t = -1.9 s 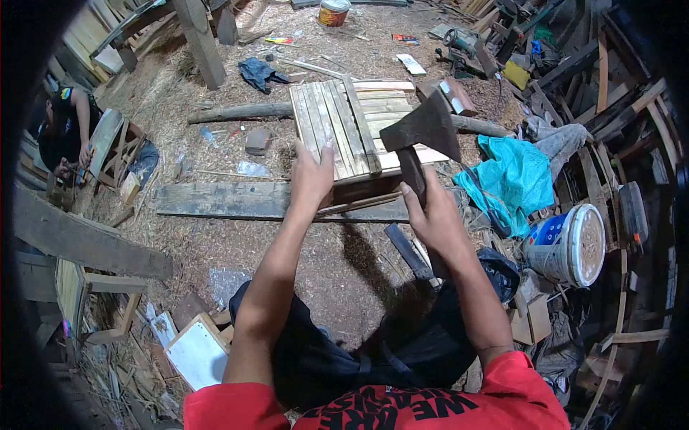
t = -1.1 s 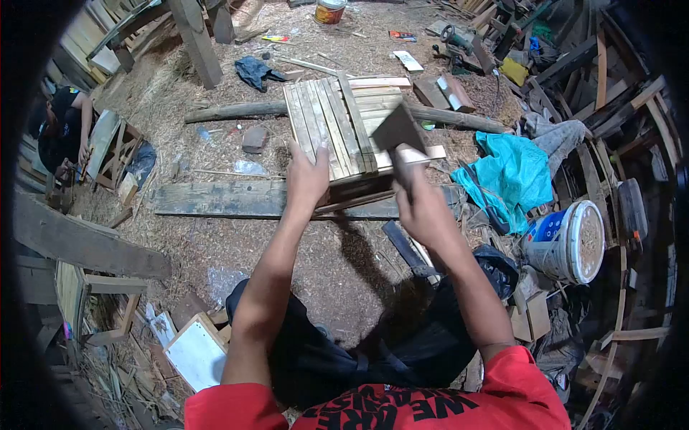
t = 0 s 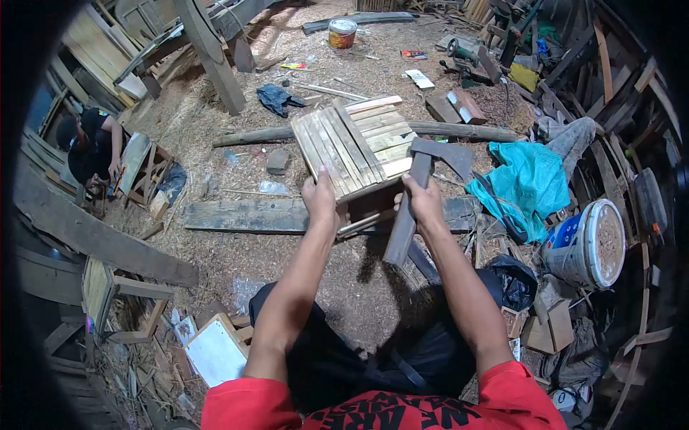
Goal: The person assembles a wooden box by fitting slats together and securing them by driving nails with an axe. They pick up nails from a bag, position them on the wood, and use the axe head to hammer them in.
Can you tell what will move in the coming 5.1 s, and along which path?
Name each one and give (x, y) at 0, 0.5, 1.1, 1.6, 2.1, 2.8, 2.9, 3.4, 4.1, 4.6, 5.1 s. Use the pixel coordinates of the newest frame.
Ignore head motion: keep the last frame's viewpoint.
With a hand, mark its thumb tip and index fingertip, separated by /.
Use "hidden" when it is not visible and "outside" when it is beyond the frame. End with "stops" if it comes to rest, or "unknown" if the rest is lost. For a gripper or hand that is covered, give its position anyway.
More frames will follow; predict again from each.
axe with wooden handle: (420, 181) (431, 173) (428, 178) (428, 179) (428, 181) (437, 187) (439, 193) (438, 278) (430, 293) stops
left hand: (321, 167)/(329, 168) (349, 198)/(350, 206) (320, 112)/(313, 121) (320, 120)/(315, 124) (322, 117)/(314, 114) (341, 145)/(319, 127) (353, 152)/(330, 134) (407, 214)/(398, 186) (462, 272)/(466, 265) (499, 282)/(509, 273) (494, 274)/(498, 263)
right hand: (405, 175)/(409, 177) (410, 169)/(419, 169) (406, 177)/(417, 179) (407, 177)/(416, 178) (406, 177)/(414, 176) (420, 182)/(423, 184) (422, 188)/(431, 193) (422, 273)/(435, 272) (475, 282)/(473, 282) (507, 283)/(508, 284) (506, 279)/(510, 283)

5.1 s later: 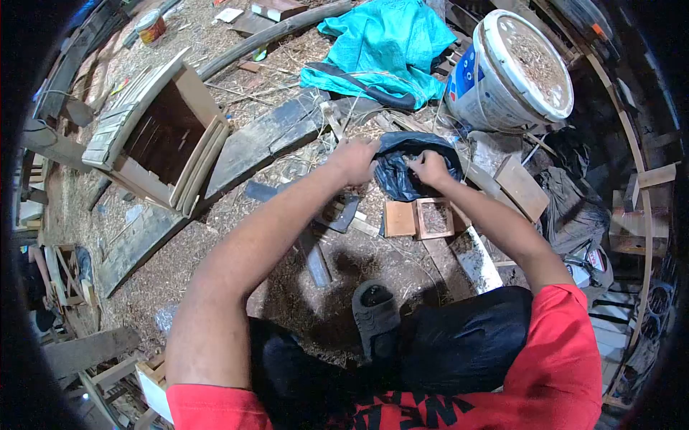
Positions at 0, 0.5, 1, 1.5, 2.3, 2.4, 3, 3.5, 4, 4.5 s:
slatted wooden box: (157, 137) (157, 137) (161, 136) (170, 135) (155, 186) (152, 190) (135, 207) (126, 215) (119, 227) (116, 225)
small metal nail: (407, 159) (311, 82) hidden hidden hidden hidden hidden hidden hidden (113, 184)
left hand: (373, 165)/(373, 148) (249, 121)/(247, 95) (84, 162)/(106, 167) (86, 157)/(93, 154) (82, 230)/(96, 221) (82, 239)/(95, 238) (83, 238)/(89, 231) (78, 231)/(72, 236) (113, 204)/(101, 185) (113, 193)/(112, 181)
right hand: (409, 162)/(419, 164) (311, 84)/(315, 82) (193, 46)/(203, 43) (185, 50)/(193, 52) (152, 313)/(140, 301) (127, 303)/(121, 296) (128, 176)/(134, 168) (126, 181)/(108, 166) (128, 187)/(108, 173) (119, 185)/(121, 176)

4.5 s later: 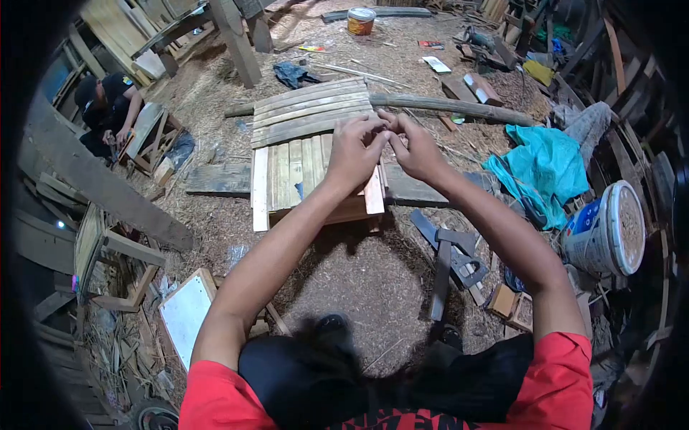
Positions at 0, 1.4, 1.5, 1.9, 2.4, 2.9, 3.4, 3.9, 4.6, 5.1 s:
axe with wooden handle: (445, 264) (457, 266) (452, 250) (409, 133) (396, 136) (400, 139) (400, 139) (417, 126) (377, 76) (386, 64)
small metal nail: (384, 128) (479, 198) (448, 142) (362, 97) (359, 104) (361, 111) (360, 113) (363, 112) (358, 114) (356, 116)
left hand: (387, 135)/(384, 125) (479, 200)/(479, 194) (450, 142)/(451, 137) (363, 97)/(364, 96) (359, 106)/(359, 102) (362, 113)/(359, 110) (361, 113)/(358, 110) (362, 112)/(358, 109) (354, 117)/(359, 112) (354, 121)/(359, 115)
right hand: (388, 133)/(393, 130) (430, 258)/(437, 254) (429, 235)/(434, 235) (384, 109)/(401, 117) (379, 114)/(389, 126) (379, 116)/(387, 130) (379, 115)/(388, 131) (402, 92)/(407, 106) (374, 103)/(387, 98) (381, 95)/(396, 92)

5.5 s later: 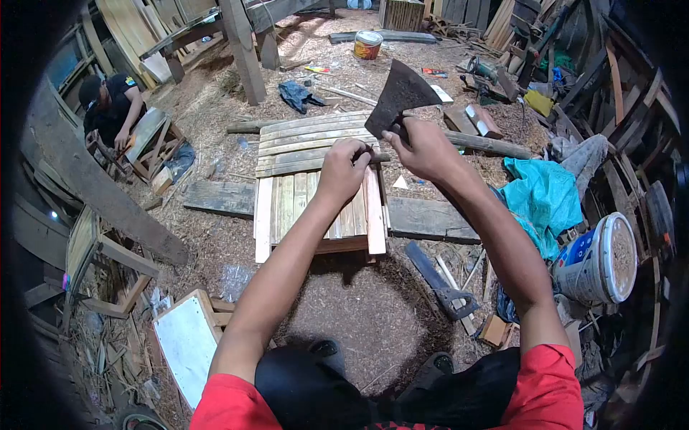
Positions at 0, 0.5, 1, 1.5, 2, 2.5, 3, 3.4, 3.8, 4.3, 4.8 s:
slatted wooden box: (320, 185) (320, 185) (320, 185) (320, 185) (321, 179) (319, 181) (322, 182) (325, 179) (330, 198) (313, 170) (308, 165)
axe with wooden handle: (405, 110) (399, 99) (390, 123) (396, 109) (408, 166) (401, 170) (403, 169) (405, 172) (411, 179) (384, 166) (368, 166)
left hand: (367, 156)/(365, 150) (363, 156)/(367, 149) (359, 159)/(366, 152) (363, 158)/(366, 152) (327, 138)/(316, 124) (322, 134)/(301, 116) (325, 142)/(303, 118) (330, 139)/(305, 124) (293, 138)/(268, 128) (284, 120)/(276, 136) (280, 121)/(274, 140)
right hand: (385, 134)/(403, 136) (387, 127)/(401, 124) (378, 152)/(394, 150) (387, 135)/(403, 131) (377, 147)/(400, 158) (376, 153)/(381, 164) (376, 151)/(388, 164) (380, 159)/(391, 169) (384, 161)/(400, 181) (368, 147)/(375, 158) (359, 144)/(364, 157)

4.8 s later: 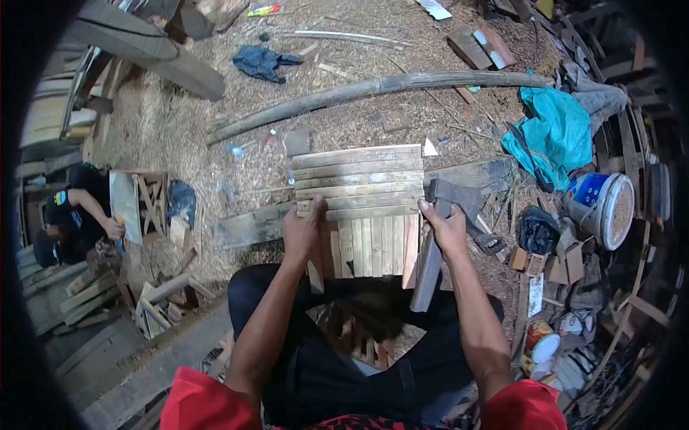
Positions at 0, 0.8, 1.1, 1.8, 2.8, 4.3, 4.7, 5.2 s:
slatted wooden box: (361, 211) (360, 220) (371, 223) (348, 244) (369, 227) (328, 252) (332, 233) (339, 233)
axe with wooden handle: (437, 231) (439, 238) (445, 236) (451, 291) (421, 266) (446, 271) (438, 289) (429, 269)
left hand: (319, 196)/(314, 204) (315, 209)/(309, 203) (336, 227)/(317, 220) (382, 250)/(362, 238) (339, 209)/(312, 178) (347, 229)/(306, 204) (357, 218)/(335, 171) (395, 228)/(373, 181)
right hand: (421, 203)/(426, 210) (426, 209)/(429, 212) (446, 205)/(445, 206) (465, 262)/(459, 258) (414, 250)/(429, 248) (455, 242)/(450, 248) (439, 265)/(435, 265) (415, 284)/(432, 266)

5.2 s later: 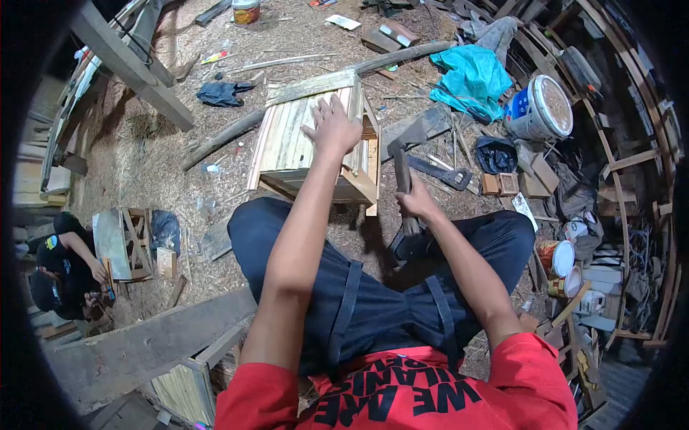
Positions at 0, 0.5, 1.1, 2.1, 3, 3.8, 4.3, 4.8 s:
slatted wooden box: (314, 140) (346, 132) hidden (328, 126) (328, 125) (329, 123) stops
axe with wooden handle: (403, 170) (411, 165) (388, 155) (387, 145) (382, 147) (377, 143) (381, 138) (378, 147)
left hand: (356, 120)/(329, 97) (380, 112)/(363, 92) unknown
right hand: (397, 188)/(404, 168) (410, 187)/(414, 171) (396, 180)/(398, 162) (396, 176)/(399, 156) (388, 172)/(388, 161) (393, 163)/(389, 153) (400, 160)/(396, 156) (396, 165)/(395, 162)

